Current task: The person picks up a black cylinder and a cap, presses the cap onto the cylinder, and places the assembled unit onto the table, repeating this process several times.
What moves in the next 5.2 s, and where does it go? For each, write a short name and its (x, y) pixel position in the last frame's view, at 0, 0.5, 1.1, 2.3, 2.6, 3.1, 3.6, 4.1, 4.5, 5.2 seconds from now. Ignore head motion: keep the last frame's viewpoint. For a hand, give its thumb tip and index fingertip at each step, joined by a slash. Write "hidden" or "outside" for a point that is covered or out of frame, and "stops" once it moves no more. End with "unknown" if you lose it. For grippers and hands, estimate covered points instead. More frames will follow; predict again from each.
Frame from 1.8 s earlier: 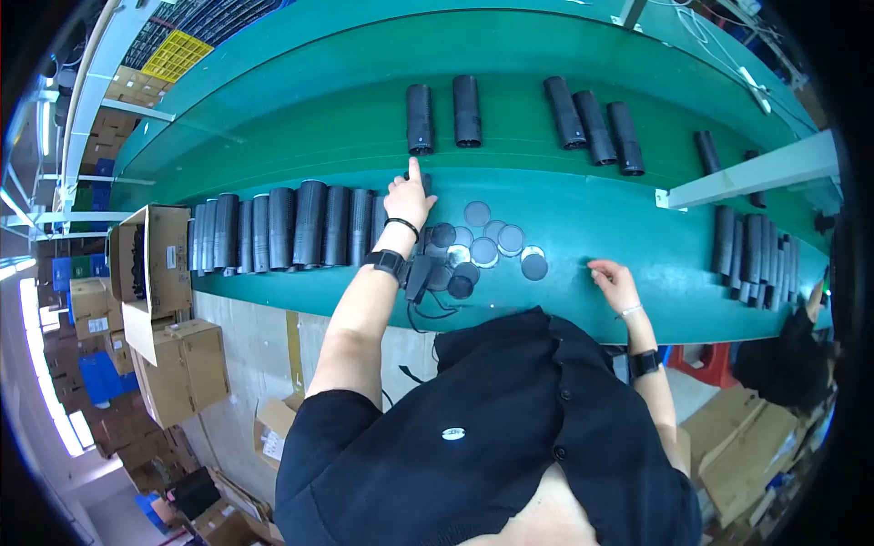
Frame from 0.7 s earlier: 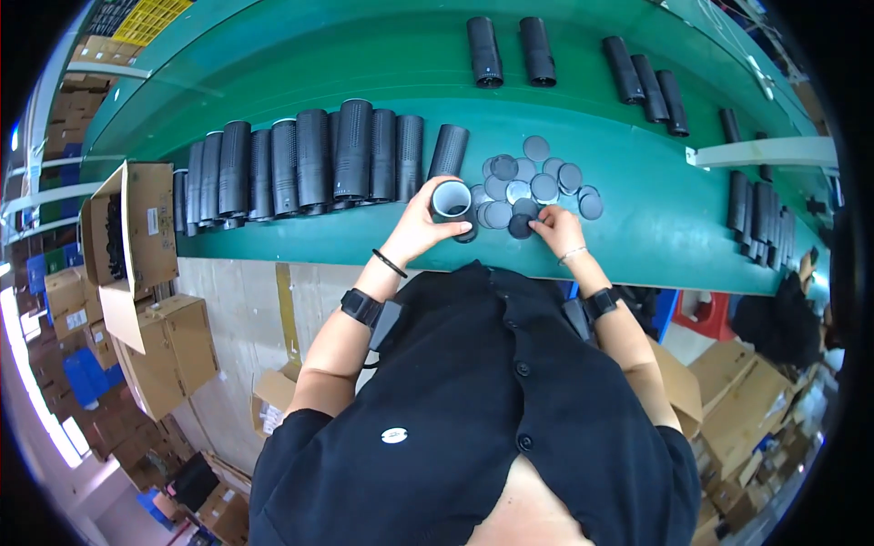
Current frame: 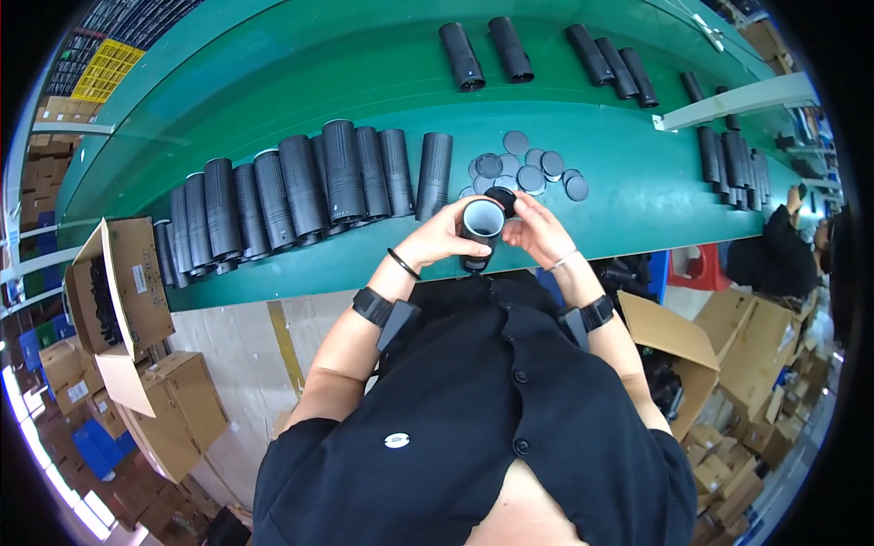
black ribbed cylinder: (479, 232) (475, 220) (492, 222) stops
black round cap: (501, 202) (544, 195) (502, 213) (536, 229) (538, 203) (502, 210) (503, 211) (504, 209) (501, 210) (495, 215)
left hand: (489, 254)/(499, 204) (491, 234)/(483, 190) (509, 243)/(497, 197) (513, 242)/(498, 194) (505, 240)/(496, 192) (517, 232)/(498, 192) (512, 221)/(498, 193) (511, 221)/(497, 195) (509, 221)/(495, 194) (510, 225)/(498, 206)
right hand: (518, 203)/(503, 196) (565, 187)/(534, 169) (515, 233)/(500, 192) (552, 257)/(517, 213) (566, 196)/(523, 178) (517, 227)/(500, 191) (512, 232)/(501, 194) (510, 233)/(500, 196) (509, 234)/(502, 196) (504, 241)/(490, 197)

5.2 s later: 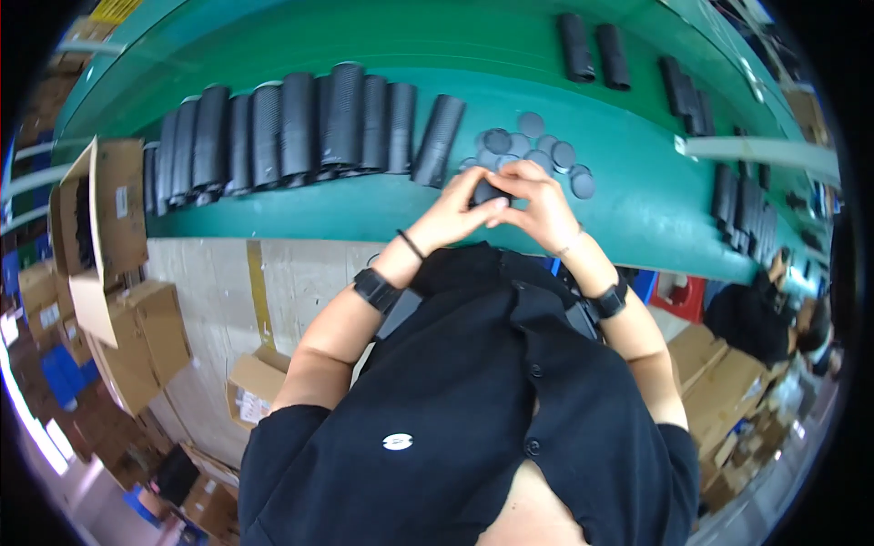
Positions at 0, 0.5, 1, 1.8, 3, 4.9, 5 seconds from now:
black ribbed cylinder: (483, 195) (519, 188) (527, 160) (571, 21) (624, 62) stops
black round cap: (492, 192) (469, 193) (435, 153) hidden hidden hidden hidden
black ribbed cylinder: (437, 139) (437, 139) (437, 139) (437, 139) (434, 135) (473, 181) (473, 182)
left hand: (505, 207)/(496, 184) (491, 208)/(477, 158) (449, 156)/(450, 125) (521, 153)/(512, 144) (486, 126)/(467, 112) (489, 213)/(485, 161) (489, 213)/(484, 161)
right hand: (495, 221)/(490, 173) (475, 189)/(462, 175) (478, 195)/(469, 149) (505, 49)/(515, 27) (547, 128)/(544, 121) (518, 231)/(491, 188) (518, 230)/(491, 188)

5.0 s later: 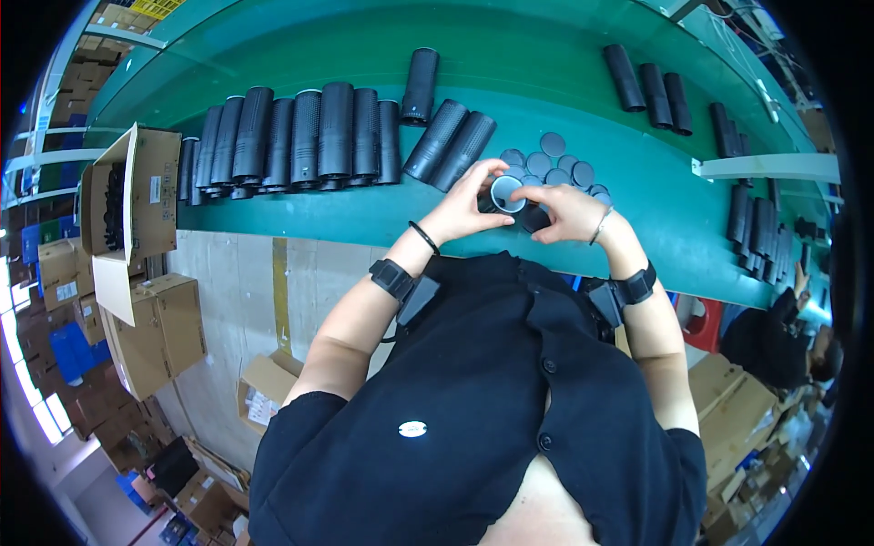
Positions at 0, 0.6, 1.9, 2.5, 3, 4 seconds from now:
black round cap: (535, 218) (534, 231) (578, 190) (522, 194) (521, 196) (505, 206)
left hand: (512, 223)/(510, 174) (510, 230)/(499, 211) (502, 211)/(504, 158) (520, 227)/(515, 177) (530, 215)/(519, 180) (516, 215)/(506, 175)
right hand: (539, 241)/(514, 200) (543, 249)/(519, 218) (608, 190)/(570, 161) (531, 214)/(518, 175) (531, 218)/(518, 180) (513, 205)/(501, 184)

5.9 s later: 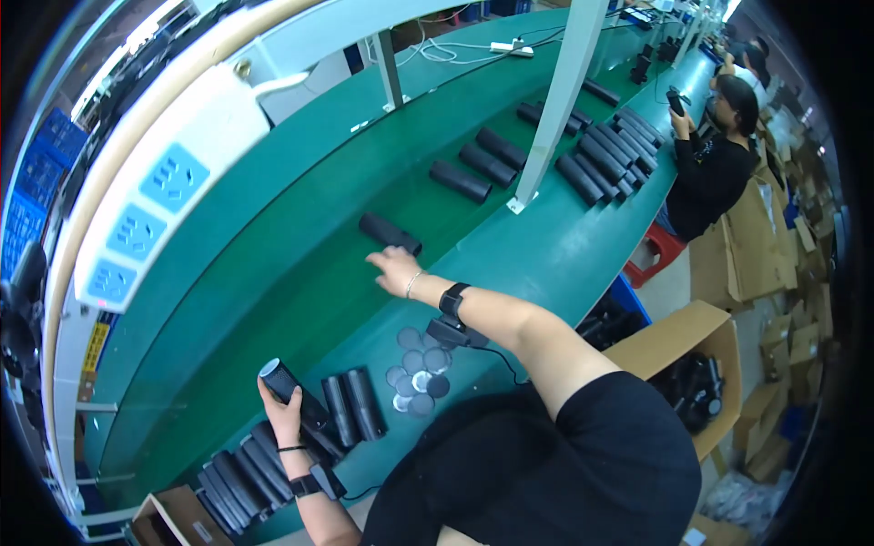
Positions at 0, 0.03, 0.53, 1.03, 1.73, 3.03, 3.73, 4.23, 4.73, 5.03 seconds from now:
black ribbed cylinder: (391, 233) (419, 219) stops
black ribbed cylinder: (294, 393) (295, 401) (389, 435) (393, 441) (383, 455) (403, 443) (384, 432) (388, 428) (387, 442) (381, 451)
black round cap: hidden hidden hidden hidden hidden (403, 403) (431, 386) (424, 382) (401, 418) (404, 415)
left hand: (300, 386)/(264, 374) (304, 394)/(269, 379) (417, 432)/(382, 409) (419, 433)/(396, 431) (408, 445)/(381, 434) (408, 442)/(392, 410) (409, 430)/(381, 411) (420, 423)/(391, 400) (431, 426)/(394, 398) (426, 422)/(399, 399)
right hand: (379, 287)/(366, 259) (370, 308)/(354, 279) (414, 429)/(386, 416) (421, 435)/(408, 425) (414, 386)/(403, 381) (411, 403)/(387, 397) (441, 375)/(417, 372) (434, 373)/(406, 368) (419, 423)/(389, 407) (424, 420)/(394, 408)

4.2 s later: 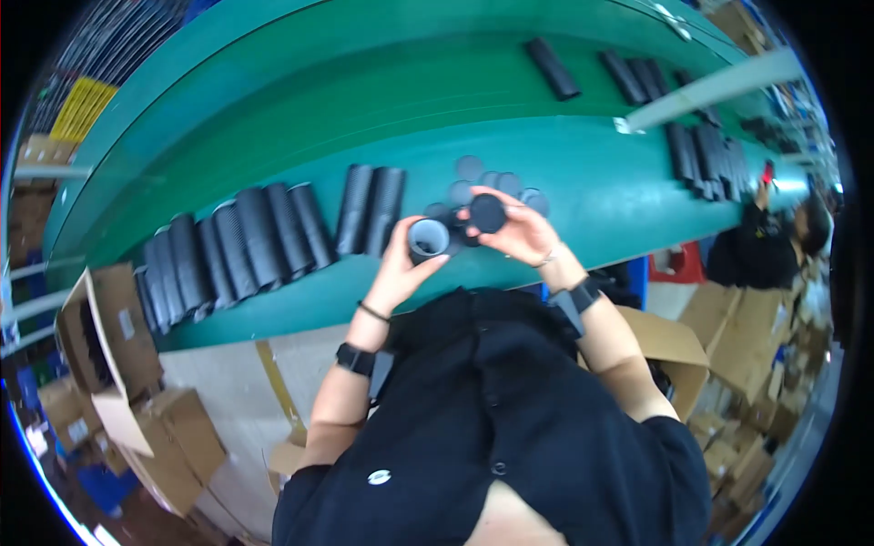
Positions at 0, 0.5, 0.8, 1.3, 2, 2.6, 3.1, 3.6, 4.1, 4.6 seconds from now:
black ribbed cylinder: (429, 240) (405, 266) (395, 274) (390, 271) (420, 281) (383, 284) (532, 78) (557, 73) stops
black round cap: (486, 213) (438, 241) (441, 240) (442, 238) (441, 221) (399, 240) hidden hidden hidden hidden
black ribbed cylinder: (385, 210) (385, 210) (385, 210) (385, 210) (385, 210) (385, 210) (386, 196) (381, 236) (376, 249) (378, 251)
left hand: (445, 260)/(425, 219) (457, 270)/(430, 219) (460, 261)/(436, 222) (455, 250)/(439, 221) (462, 241)/(424, 200) (408, 238)/(398, 207) (408, 193)/(381, 166) (397, 241)/(369, 204) (396, 252)/(369, 220) (400, 257)/(373, 223)
right hand: (510, 207)/(470, 189) (454, 257)/(433, 221) (459, 257)/(437, 226) (456, 258)/(433, 229) (443, 217)/(427, 205) (452, 255)/(423, 215) (530, 108)/(541, 81) (468, 192)/(453, 175) (437, 218)/(426, 211) (426, 200)/(423, 197)

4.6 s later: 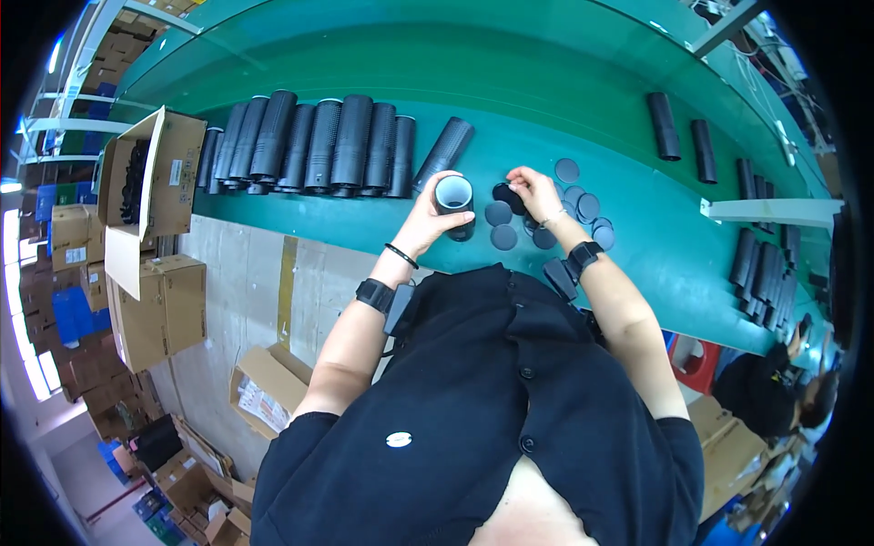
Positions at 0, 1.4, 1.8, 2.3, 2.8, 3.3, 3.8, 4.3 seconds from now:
black ribbed cylinder: (455, 205) (502, 231) (492, 235) (501, 216) (504, 217) (483, 211) (500, 213) (508, 221)
black round cap: (504, 192) (538, 212) (525, 214) (522, 246) (528, 248) (570, 218) (573, 215) (517, 213)
left hand: (473, 217)/(464, 178) (508, 259)/(529, 219) (499, 262)/(519, 223) (506, 239)/(511, 192) (508, 249)/(494, 223) (493, 231)/(496, 181) (509, 236)/(510, 193) (519, 245)/(517, 194)
right hand: (514, 185)/(513, 181) (555, 213)/(533, 200) (543, 216)/(516, 198) (526, 267)/(510, 222) (527, 270)/(510, 233) (594, 226)/(565, 190) (602, 221)/(571, 187) (525, 235)/(519, 195)

